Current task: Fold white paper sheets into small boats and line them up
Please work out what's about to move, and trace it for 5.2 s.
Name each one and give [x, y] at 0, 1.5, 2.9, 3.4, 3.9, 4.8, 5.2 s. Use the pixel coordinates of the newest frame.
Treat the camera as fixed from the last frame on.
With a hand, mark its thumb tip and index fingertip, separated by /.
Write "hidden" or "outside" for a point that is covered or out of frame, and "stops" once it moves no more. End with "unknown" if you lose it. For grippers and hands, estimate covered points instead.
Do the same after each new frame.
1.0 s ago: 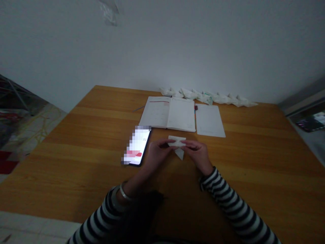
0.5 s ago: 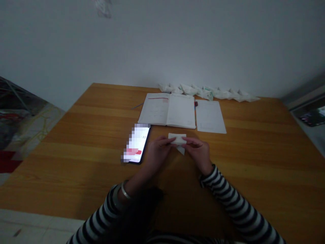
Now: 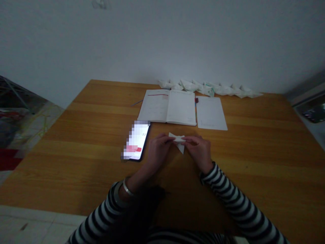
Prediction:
left hand: [171, 141]/[175, 140] [177, 146]/[180, 147] [169, 147]/[174, 149] [175, 143]/[177, 137] [173, 142]/[176, 144] [174, 140]/[174, 150] [173, 134]/[175, 143]

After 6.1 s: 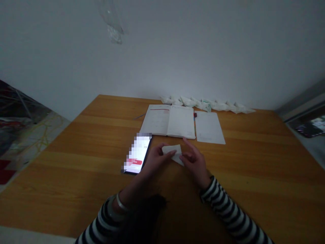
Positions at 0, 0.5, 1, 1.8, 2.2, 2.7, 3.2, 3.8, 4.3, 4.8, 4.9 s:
folded white paper: [174, 152] [177, 159] [175, 164] [178, 163] [178, 165] [180, 156] [181, 155] [182, 154] [181, 154] [178, 161] [177, 160]
left hand: [175, 152]/[172, 150] [173, 148]/[179, 156] [180, 160]/[181, 154] [178, 158]/[181, 157] [178, 163]/[179, 159] [175, 157]/[176, 150] [176, 157]/[177, 156] [176, 154]/[178, 157] [178, 154]/[178, 162] [180, 155]/[183, 154] [179, 155]/[182, 154]
right hand: [180, 157]/[183, 139] [180, 155]/[177, 155] [181, 158]/[175, 157] [180, 158]/[179, 161] [179, 159]/[179, 163] [188, 151]/[184, 154] [184, 154]/[179, 157] [185, 154]/[178, 153] [185, 153]/[190, 153] [182, 155]/[182, 156] [182, 155]/[182, 157]

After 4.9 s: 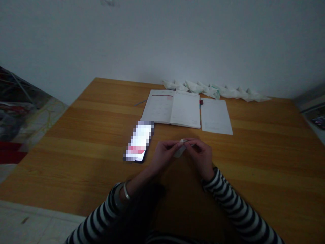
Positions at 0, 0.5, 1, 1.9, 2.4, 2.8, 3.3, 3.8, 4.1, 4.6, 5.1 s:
folded white paper: [180, 149] [183, 150] [183, 154] [181, 153] [184, 142] [179, 139] [182, 149] [183, 143] [179, 142] [182, 141] [186, 137]
left hand: [183, 144]/[186, 143] [184, 146]/[188, 145] [183, 148]/[186, 151] [178, 146]/[179, 152] [179, 140]/[181, 147] [174, 135]/[173, 130] [179, 142]/[179, 130] [180, 143]/[182, 135] [175, 138]/[172, 126] [179, 147]/[182, 138] [184, 149]/[180, 129]
right hand: [186, 144]/[185, 146] [186, 144]/[188, 145] [183, 146]/[182, 148] [183, 146]/[182, 151] [192, 138]/[186, 131] [183, 145]/[181, 135] [190, 139]/[188, 138] [185, 144]/[185, 136] [185, 143]/[184, 135] [187, 140]/[188, 134] [188, 141]/[189, 130]

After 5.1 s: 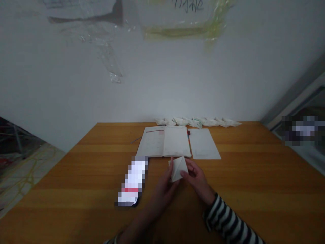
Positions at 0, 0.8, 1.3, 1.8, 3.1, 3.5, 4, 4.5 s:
folded white paper: [179, 168] [176, 177] [176, 176] [174, 188] [171, 176] [171, 170] [173, 173] [175, 172]
left hand: [179, 182]/[173, 161] [170, 171]/[173, 172] [170, 173]/[171, 170] [176, 180]/[175, 183] [174, 198]/[171, 170] [171, 176]/[172, 169] [171, 186]/[174, 170] [168, 171]/[164, 158]
right hand: [181, 172]/[181, 160] [177, 185]/[178, 160] [182, 174]/[178, 165] [177, 179]/[175, 170] [181, 175]/[178, 171] [180, 177]/[179, 169] [182, 173]/[181, 173] [182, 171]/[185, 173]

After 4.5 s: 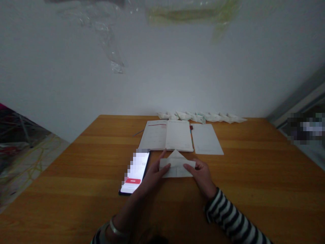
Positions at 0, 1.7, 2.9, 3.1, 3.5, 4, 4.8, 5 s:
folded white paper: [177, 165] [173, 155] [178, 166] [178, 165] [181, 163] [182, 162] [176, 166] [176, 167]
left hand: [170, 164]/[166, 151] [171, 164]/[171, 158] [174, 164]/[174, 172] [172, 162]/[175, 169] [172, 163]/[172, 155] [172, 166]/[172, 156] [167, 161]/[168, 157] [168, 163]/[168, 160]
right hand: [184, 165]/[186, 167] [174, 183]/[164, 169] [184, 162]/[185, 164] [185, 161]/[184, 162] [190, 158]/[187, 153] [190, 159]/[189, 152] [186, 162]/[182, 160] [184, 164]/[184, 163]

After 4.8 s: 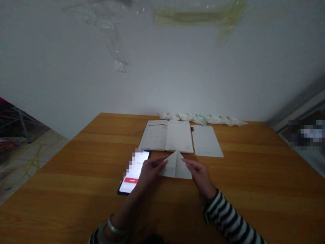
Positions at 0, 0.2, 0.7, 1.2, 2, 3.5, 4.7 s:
folded white paper: [176, 167] [175, 168] [175, 168] [175, 168] [175, 180] [173, 175] [174, 172]
left hand: [167, 161]/[168, 158] [168, 164]/[168, 161] [166, 160]/[167, 162] [165, 164]/[169, 164] [173, 193]/[177, 174] [165, 177]/[167, 175] [167, 190]/[177, 175]
right hand: [186, 163]/[183, 161] [184, 165]/[184, 164] [184, 165]/[182, 166] [186, 168]/[180, 166] [181, 189]/[176, 176] [182, 176]/[180, 176] [181, 174]/[181, 176]

